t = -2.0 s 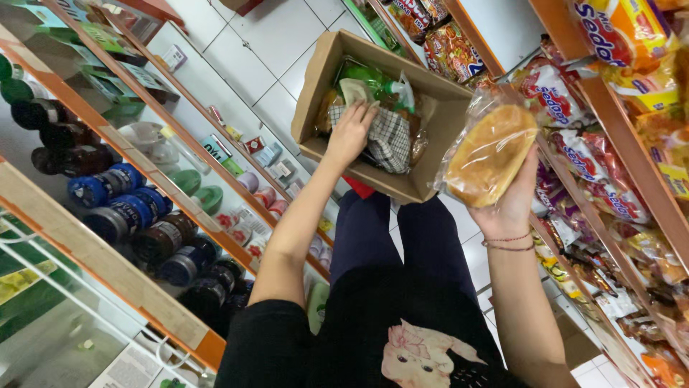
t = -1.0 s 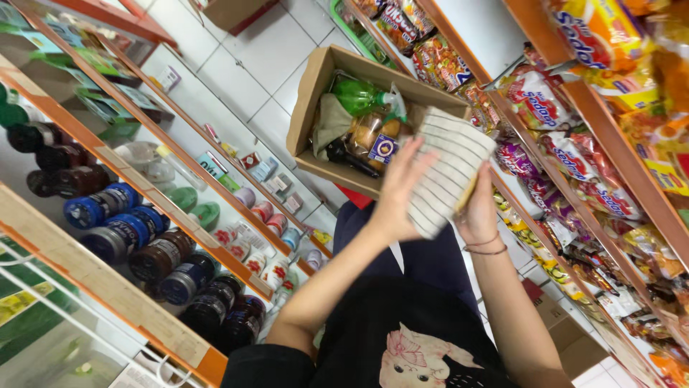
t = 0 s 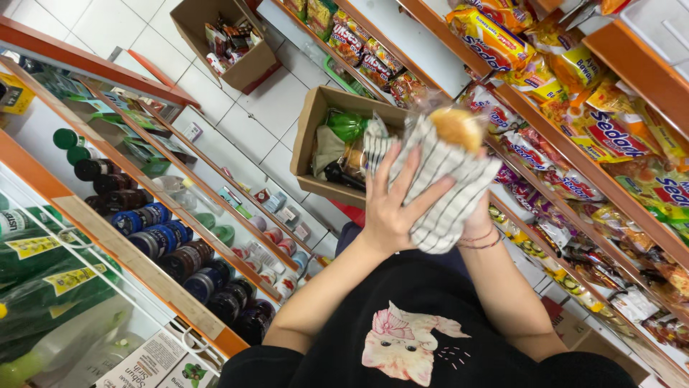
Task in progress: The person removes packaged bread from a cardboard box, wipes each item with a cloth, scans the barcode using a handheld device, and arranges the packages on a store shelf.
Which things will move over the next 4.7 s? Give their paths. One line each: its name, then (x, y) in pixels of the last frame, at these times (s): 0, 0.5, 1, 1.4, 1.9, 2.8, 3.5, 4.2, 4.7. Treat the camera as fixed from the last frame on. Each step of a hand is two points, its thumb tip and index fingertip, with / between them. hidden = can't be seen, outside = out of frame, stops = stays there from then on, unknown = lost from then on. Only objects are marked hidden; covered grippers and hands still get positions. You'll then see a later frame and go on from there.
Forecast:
oval bread in green-printed wrapper: (452, 145) (432, 174) (444, 190) (435, 200) (400, 197) (488, 182) (666, 144) hidden hidden
white checkered cloth: (444, 189) (402, 194) (404, 138) (403, 154) (325, 152) (290, 135) stops
left hand: (446, 217)/(440, 177) (411, 195)/(388, 161) (421, 168)/(404, 128) (406, 169)/(406, 148) (345, 160)/(315, 142) (431, 126)/(434, 145) (631, 28)/(617, 47) unknown
right hand: (485, 146)/(441, 124) (444, 182)/(433, 119) (464, 170)/(426, 145) (448, 161)/(413, 146) (426, 186)/(392, 178) (558, 175)/(523, 154) (621, 183)/(687, 124) unknown

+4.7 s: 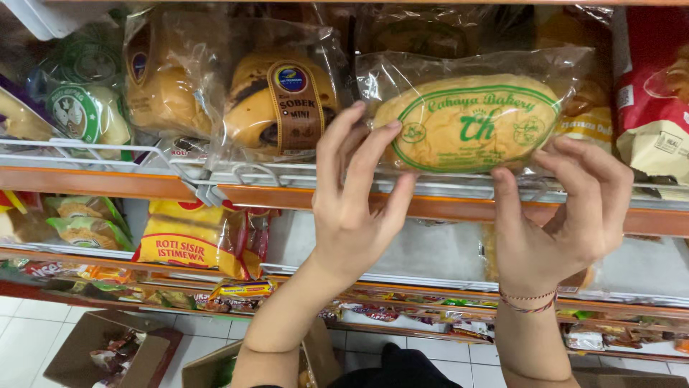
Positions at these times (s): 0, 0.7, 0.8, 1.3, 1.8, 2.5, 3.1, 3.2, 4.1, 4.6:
oval bread in green-printed wrapper: (468, 123) (472, 108) (474, 113) (476, 126) (466, 125) hidden hidden hidden hidden hidden
left hand: (409, 172)/(389, 131) (414, 150)/(401, 118) (420, 161)/(403, 126) (414, 158)/(393, 132) (372, 228)/(360, 224) outside outside/(301, 382) outside/(309, 380) (324, 378)/(305, 372) (326, 369)/(304, 364)
right hand: (498, 167)/(535, 159) (518, 163)/(527, 149) (526, 164)/(530, 152) (520, 175)/(531, 172) (474, 227)/(496, 224) (270, 380)/(273, 361) (303, 371)/(298, 366) (313, 369)/(309, 363) (335, 358)/(332, 355) (338, 357)/(335, 354)

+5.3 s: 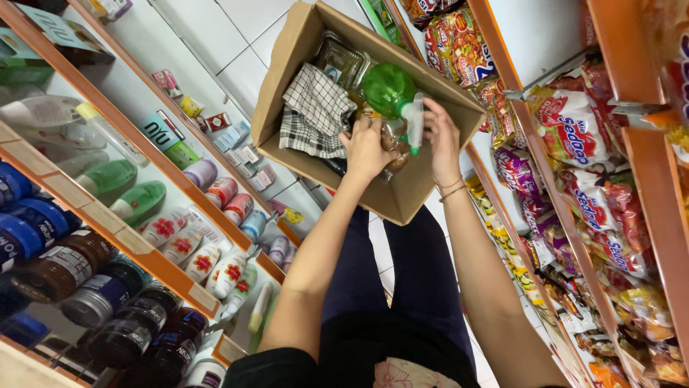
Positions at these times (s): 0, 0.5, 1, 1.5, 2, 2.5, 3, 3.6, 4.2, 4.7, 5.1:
green spray bottle: (390, 92) (379, 92) (552, 222) stops
square pack of brown and golden buns: (390, 145) (388, 150) (401, 151) (529, 290) outside outside outside outside outside outside outside
left hand: (397, 156)/(382, 121) (395, 158)/(383, 127) (388, 179)/(364, 132) (485, 259)/(454, 158) outside outside outside outside outside outside outside
right hand: (440, 114)/(425, 99) (401, 103)/(399, 86) (455, 118)/(462, 92) (546, 291)/(560, 206) outside outside outside outside outside outside outside

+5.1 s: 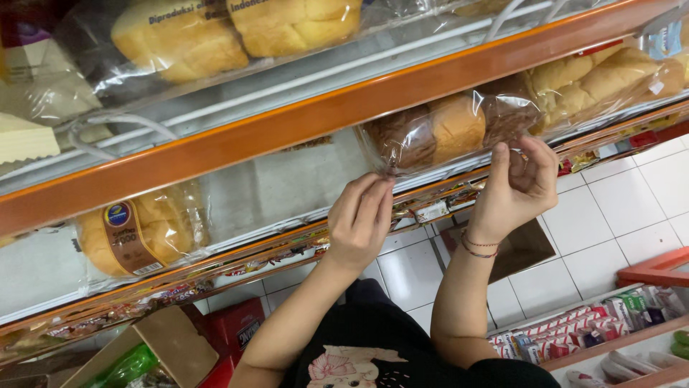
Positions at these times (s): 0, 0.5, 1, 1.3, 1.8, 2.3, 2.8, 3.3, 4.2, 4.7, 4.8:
white checkered cloth: (145, 371) (145, 371) (145, 371) (145, 371) (181, 331) (201, 305) (227, 300) (246, 280) (254, 263) stops
pale green cloth: hidden hidden hidden hidden (185, 344) (186, 314) (191, 314) (191, 337) (186, 351) (207, 360) (208, 360)
square pack of brown and golden buns: (452, 123) (479, 154) hidden hidden hidden hidden hidden hidden hidden hidden hidden
left hand: (387, 183)/(384, 177) (353, 265)/(347, 265) (257, 334)/(245, 333) (221, 351)/(215, 349) (206, 322)/(196, 321) (209, 320)/(203, 316) (198, 334)/(177, 325) (188, 344)/(186, 342) (188, 353)/(168, 356) (207, 359)/(207, 355) (209, 358)/(209, 355)
right hand: (501, 145)/(521, 138) (409, 267)/(418, 235) (218, 379)/(214, 368) (184, 351)/(175, 351) (196, 320)/(192, 319) (208, 298)/(212, 280) (224, 291)/(222, 290) (220, 293)/(208, 277) (188, 329)/(190, 343) (233, 300)/(236, 296) (231, 300)/(235, 297)

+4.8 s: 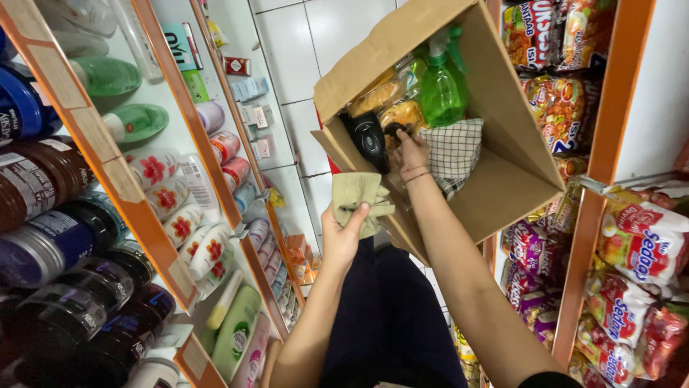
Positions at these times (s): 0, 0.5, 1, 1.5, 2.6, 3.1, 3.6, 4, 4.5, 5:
pale green cloth: (360, 200) (357, 201) (350, 198) outside outside outside outside outside outside outside
wrapped chocolate-topped bun: (402, 122) (407, 125) (483, 243) hidden hidden hidden hidden hidden hidden hidden
left hand: (365, 204)/(363, 192) (364, 206)/(361, 195) (351, 220)/(367, 199) outside outside outside outside outside outside outside
right hand: (398, 127)/(403, 132) (401, 127)/(407, 135) (457, 214)/(442, 197) outside/(611, 386) outside outside outside outside outside outside

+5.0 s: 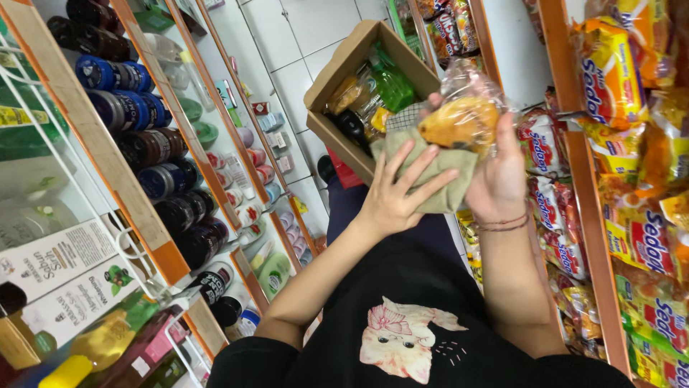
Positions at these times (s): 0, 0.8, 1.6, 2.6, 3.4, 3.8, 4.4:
white checkered cloth: (406, 117) (406, 117) (420, 134) (485, 160) (480, 208) (504, 201) (453, 136)
pale green cloth: (431, 175) (373, 96) (371, 101) stops
wrapped chocolate-topped bun: (461, 124) (483, 161) (485, 164) (548, 161) (565, 193) (543, 165) (472, 193)
left hand: (425, 199)/(451, 172) (386, 103)/(364, 83) (420, 130)/(404, 120) (512, 199)/(536, 157) (562, 265)/(532, 208) (552, 244)/(611, 246) (479, 170)/(502, 139)
right hand: (513, 111)/(465, 88) (496, 160)/(488, 149) (497, 163)/(485, 154) (599, 149)/(548, 115) (598, 204)/(573, 131) (618, 175)/(526, 151) (507, 154)/(463, 141)

